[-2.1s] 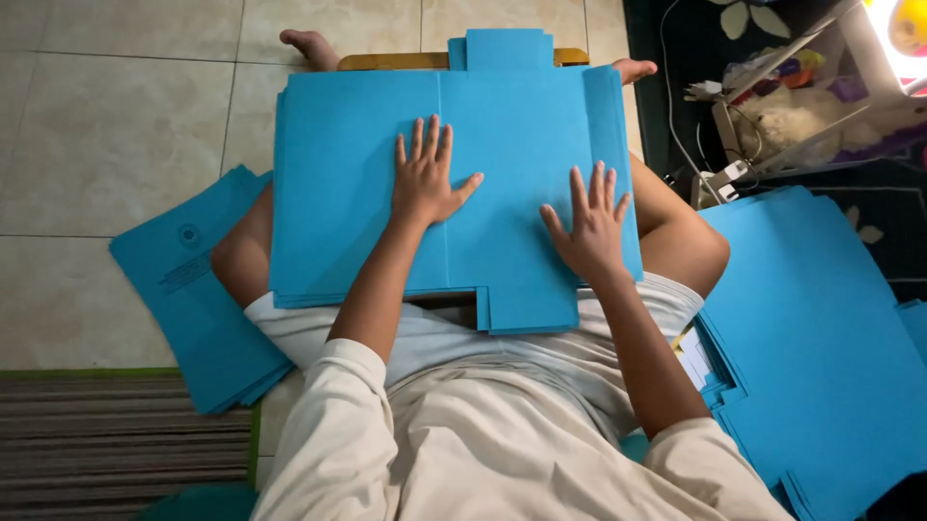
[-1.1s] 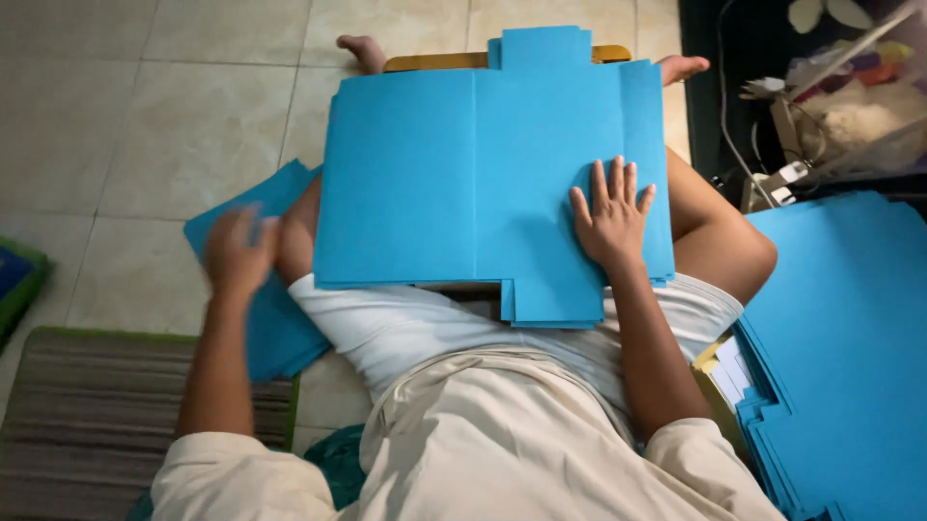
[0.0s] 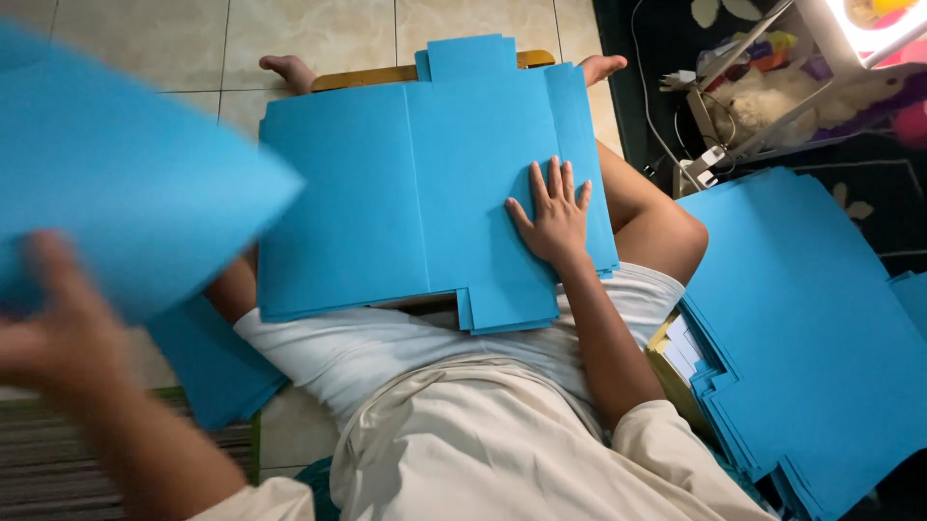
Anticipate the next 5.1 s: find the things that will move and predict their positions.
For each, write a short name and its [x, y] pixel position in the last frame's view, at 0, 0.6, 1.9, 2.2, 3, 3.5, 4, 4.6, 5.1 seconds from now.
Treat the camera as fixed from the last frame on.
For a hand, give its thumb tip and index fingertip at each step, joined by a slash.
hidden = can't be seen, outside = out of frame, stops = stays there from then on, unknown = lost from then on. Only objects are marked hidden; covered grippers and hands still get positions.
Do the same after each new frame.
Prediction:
blue paper folder: [305, 258] [462, 192] [370, 181] [359, 186] [395, 215] [406, 207] [409, 217] [412, 210] [407, 204]
right hand: [508, 202]/[534, 166] [536, 209]/[533, 166] [521, 205]/[530, 167] [531, 206]/[519, 179] [541, 209]/[521, 180] [538, 210]/[523, 180] [541, 209]/[523, 181] [524, 207]/[525, 179] [514, 211]/[522, 177]

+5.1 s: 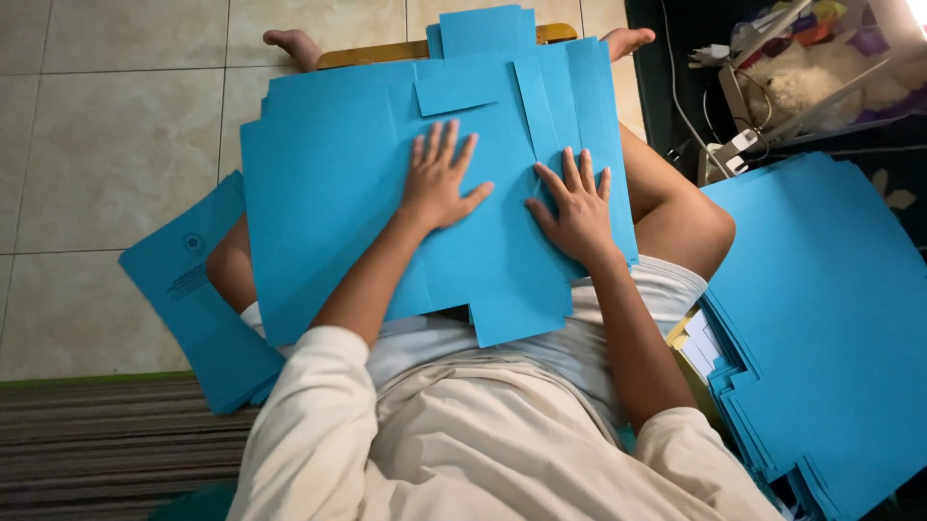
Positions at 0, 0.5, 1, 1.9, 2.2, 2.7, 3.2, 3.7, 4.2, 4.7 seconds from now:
blue paper folder: [413, 200] [413, 201] [415, 198] [415, 200] [411, 202] [412, 203] [412, 200] [425, 187] [431, 182] [430, 178]
left hand: [492, 189]/[473, 136] [506, 102]/[487, 57] [452, 144]/[418, 99] [479, 217]/[454, 164] [478, 218]/[455, 165] [481, 220]/[457, 167] [479, 218]/[455, 165] [484, 210]/[464, 156] [481, 216]/[458, 164] [249, 236]/[218, 221]
right hand: [527, 201]/[536, 165] [528, 200]/[536, 163] [527, 198]/[535, 164] [591, 222]/[580, 192] [543, 222]/[569, 183] [510, 117]/[540, 80] [511, 161]/[538, 119] [539, 184]/[571, 144] [547, 176]/[580, 138] [544, 178]/[578, 138]

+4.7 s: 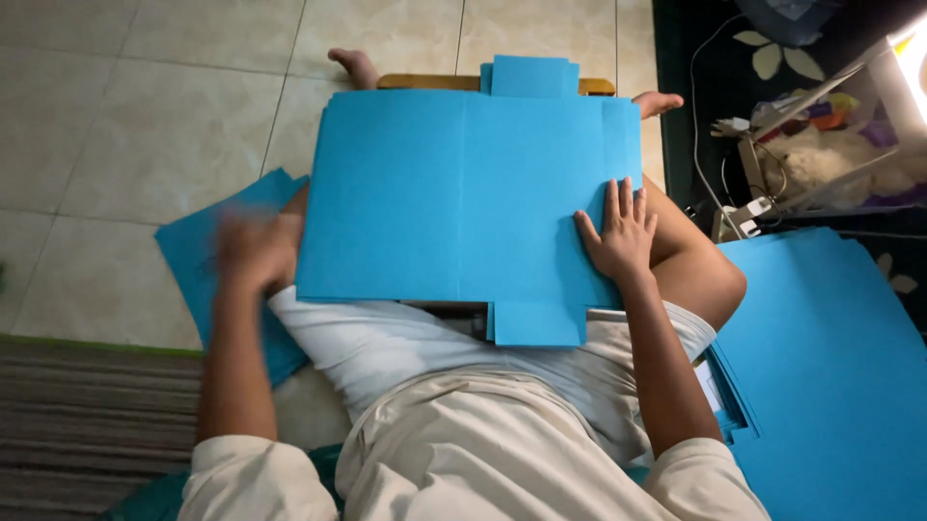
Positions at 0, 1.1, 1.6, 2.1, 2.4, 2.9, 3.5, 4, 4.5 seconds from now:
blue paper folder: [210, 275] [188, 244] [252, 111] [535, 190] [533, 193] [525, 194] [468, 186] [465, 198] [468, 196]
left hand: [293, 226]/[266, 209] [150, 283]/[109, 290] [181, 161]/[114, 180] [507, 282]/[490, 223] [507, 297]/[499, 250] [494, 265]/[508, 255] [327, 245]/[309, 227] [481, 257]/[470, 213] [520, 229]/[491, 187]
right hand: [576, 211]/[610, 179] [577, 210]/[611, 179] [580, 212]/[613, 180] [605, 218]/[608, 177] [605, 220]/[608, 176] [600, 209]/[609, 178] [583, 220]/[610, 180] [592, 221]/[606, 179] [575, 218]/[598, 182]

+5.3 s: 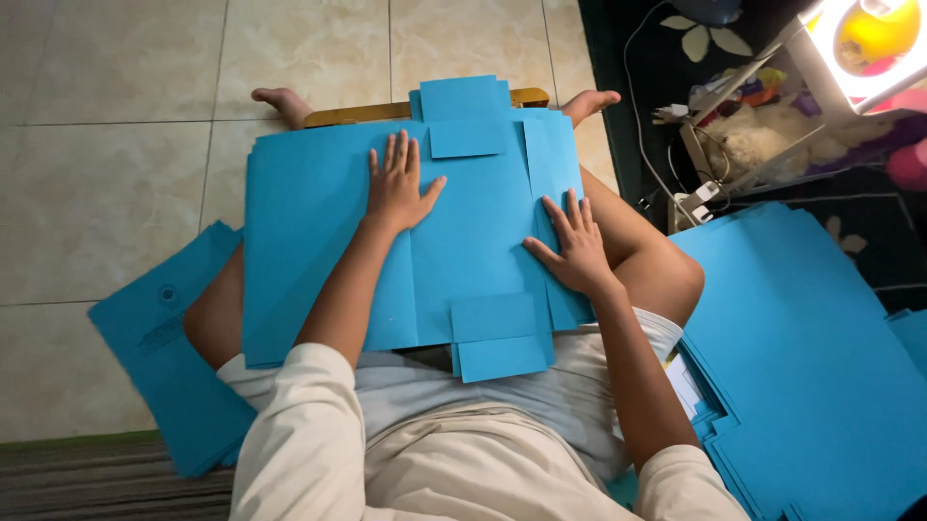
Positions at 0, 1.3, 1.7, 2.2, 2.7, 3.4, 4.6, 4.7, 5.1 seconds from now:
left hand: [444, 180]/[414, 144] [554, 353]/[535, 276] [492, 291]/[465, 240] [447, 184]/[415, 145] [475, 257]/[455, 208] [479, 267]/[458, 217] stops
right hand: [523, 240]/[542, 196] [522, 241]/[542, 195] [521, 244]/[542, 195] [524, 246]/[542, 196] [524, 245]/[542, 198] [551, 266]/[553, 228] [512, 212]/[539, 175] [515, 227]/[542, 188] [529, 280]/[554, 235]

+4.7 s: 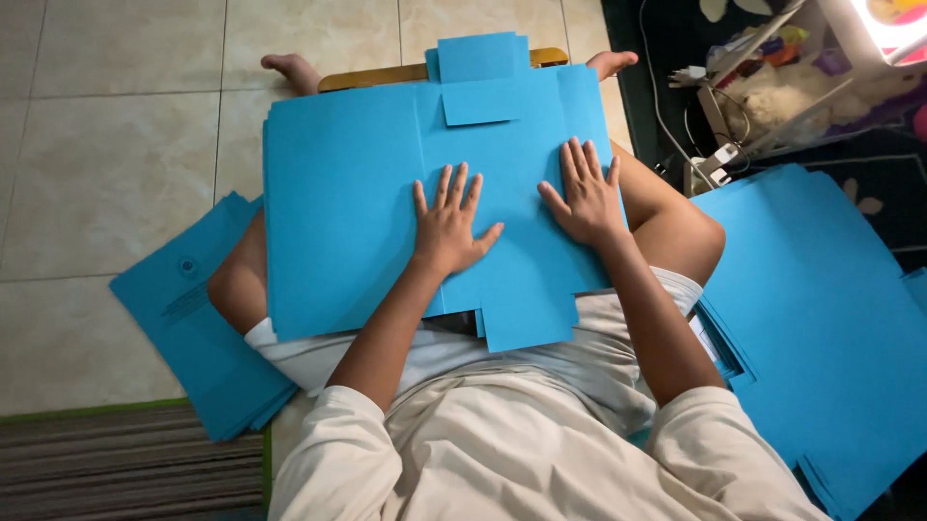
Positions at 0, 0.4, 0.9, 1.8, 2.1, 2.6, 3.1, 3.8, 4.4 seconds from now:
blue paper folder: [433, 203] [432, 200] [441, 199] [441, 200] [441, 200] [438, 201] [438, 203] [350, 206] [350, 206]
left hand: [500, 229]/[478, 179] [501, 230]/[478, 179] [518, 222]/[487, 173] [532, 123]/[510, 80] [540, 131]/[508, 87] [503, 222]/[480, 173] [483, 322]/[470, 261] [423, 293]/[417, 252] [224, 358]/[177, 391]
right hand: [537, 187]/[563, 148] [551, 240]/[575, 196] [548, 248]/[577, 199] [553, 251]/[580, 199] [553, 249]/[580, 197] [549, 249]/[578, 199] [550, 246]/[578, 199] [545, 218]/[579, 180] [545, 219]/[580, 176]

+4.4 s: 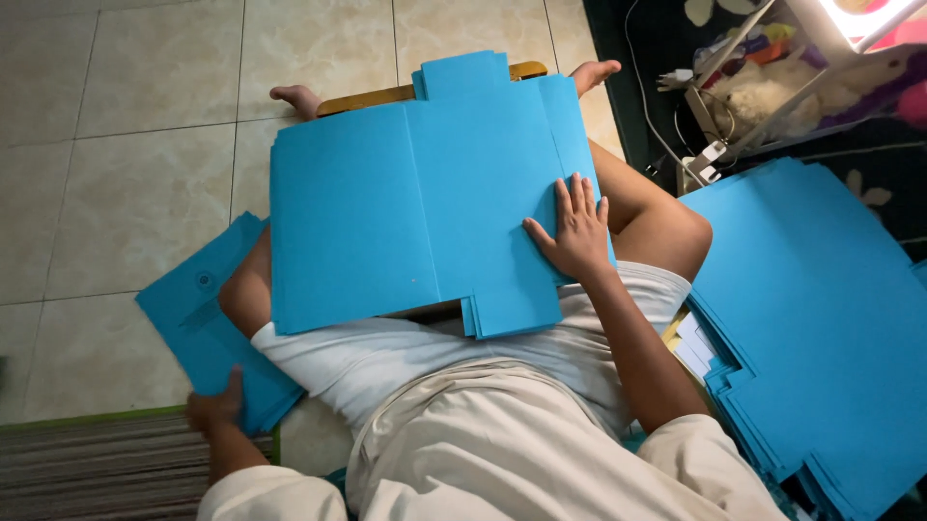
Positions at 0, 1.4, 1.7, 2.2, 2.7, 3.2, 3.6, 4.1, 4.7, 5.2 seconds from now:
blue paper folder: [214, 327] [475, 188] [477, 187] [462, 186] [408, 194] [423, 202] [422, 207] [427, 208] [419, 208] [419, 222]
left hand: [238, 366]/[196, 397] [482, 301]/[456, 247] [476, 289]/[459, 243] [420, 266]/[427, 252] [241, 273]/[169, 296] [472, 269]/[441, 227] [466, 188]/[432, 153] [465, 164]/[429, 125] [478, 272]/[470, 228] [506, 318]/[521, 299]
right hand: [527, 221]/[561, 179] [570, 215]/[560, 180] [564, 244]/[561, 179] [566, 217]/[554, 175] [561, 217]/[538, 203] [571, 212]/[552, 203] [568, 212]/[549, 203] [569, 212]/[550, 203] [553, 218]/[545, 207] [525, 227]/[542, 205]

